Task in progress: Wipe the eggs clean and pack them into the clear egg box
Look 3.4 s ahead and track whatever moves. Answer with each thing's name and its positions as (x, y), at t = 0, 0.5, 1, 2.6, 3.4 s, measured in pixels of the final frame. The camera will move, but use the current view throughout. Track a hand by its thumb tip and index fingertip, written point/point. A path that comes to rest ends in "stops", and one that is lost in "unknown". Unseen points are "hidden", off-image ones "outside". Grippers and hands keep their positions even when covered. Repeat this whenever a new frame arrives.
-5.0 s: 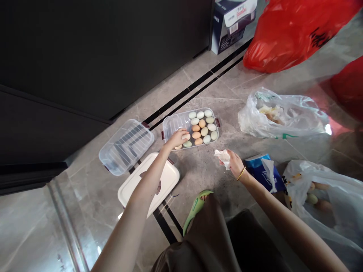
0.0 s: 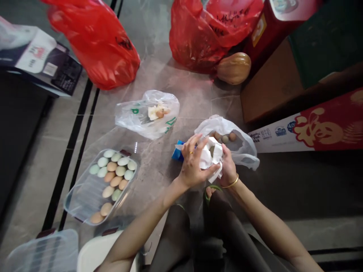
white tissue: (211, 156) (192, 165) (187, 165) (118, 202) (128, 210)
olive-green egg: (212, 151) (203, 154) (193, 158) (102, 209) (116, 201)
left hand: (215, 162)/(208, 141) (196, 161)/(198, 148) (183, 160)/(182, 144) (106, 212)/(87, 205) (121, 206)/(109, 201)
right hand: (223, 144)/(213, 141) (198, 152)/(194, 156) unknown

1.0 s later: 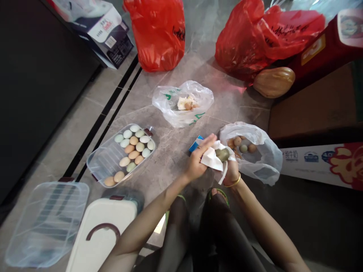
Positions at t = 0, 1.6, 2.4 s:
white tissue: (214, 159) (137, 173) (142, 184)
olive-green egg: (222, 154) (123, 174) (134, 172)
left hand: (211, 154)/(216, 138) (126, 178)/(113, 167) (136, 177)/(128, 170)

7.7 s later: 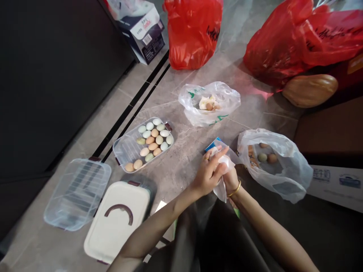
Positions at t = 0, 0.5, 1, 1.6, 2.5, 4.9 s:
white tissue: (223, 166) (219, 166) (218, 167) (216, 155) (219, 147) (207, 153)
light tan egg: hidden (222, 165) (218, 164) (218, 156) (213, 157) hidden
left hand: (221, 164)/(226, 148) (213, 162)/(222, 152) (214, 159)/(219, 147) (220, 165)/(219, 147) (218, 165)/(215, 148) (208, 162)/(212, 150)

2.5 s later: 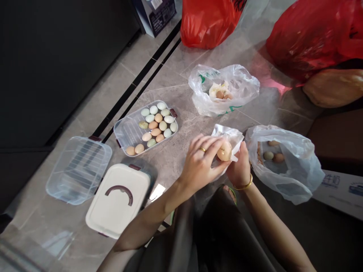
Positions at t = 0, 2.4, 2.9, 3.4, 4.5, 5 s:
white tissue: (230, 140) (215, 145) (218, 153) (220, 161) (215, 140) (221, 147)
light tan egg: (224, 150) hidden (218, 148) (222, 152) (210, 145) (215, 146)
left hand: (229, 160)/(229, 141) (216, 155)/(222, 142) (218, 154)/(220, 141) (208, 147)/(216, 138) (213, 147)/(215, 138) (220, 154)/(216, 136)
right hand: (240, 141)/(224, 135) (221, 139)/(220, 150) unknown

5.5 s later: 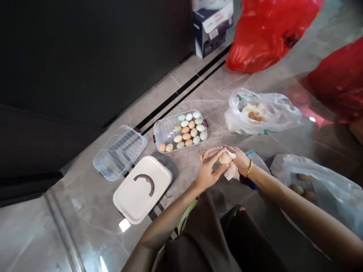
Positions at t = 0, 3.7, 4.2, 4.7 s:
white tissue: (231, 166) (306, 212) (343, 238) (356, 238)
light tan egg: (225, 158) (176, 125) stops
pale green egg: (298, 190) hidden hidden (314, 200)
left hand: (228, 164)/(227, 149) (311, 213)/(307, 214) unknown
right hand: (217, 149)/(217, 151) (310, 202)/(307, 200) (358, 241)/(344, 237) (358, 234)/(359, 237)

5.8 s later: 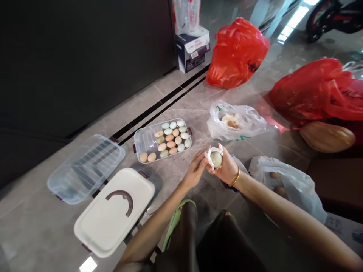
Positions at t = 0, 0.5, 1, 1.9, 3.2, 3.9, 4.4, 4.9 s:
white tissue: (211, 156) (197, 153) (203, 161) (207, 149) (205, 164) (178, 157) (164, 150) (153, 145)
pale green egg: (216, 159) (200, 152) (207, 160) (211, 155) (209, 161) (181, 160) (152, 131) (157, 130)
left hand: (206, 159)/(211, 147) (194, 147)/(206, 148) (202, 150)/(210, 158) (201, 150)/(206, 142) (201, 152)/(209, 156) (171, 151)/(181, 150) unknown
right hand: (216, 140)/(210, 154) (205, 153)/(205, 145) (205, 166)/(207, 156) (208, 159)/(209, 151) (206, 166)/(208, 156) (179, 165)/(177, 158) (151, 136)/(155, 131) (152, 129)/(164, 127)

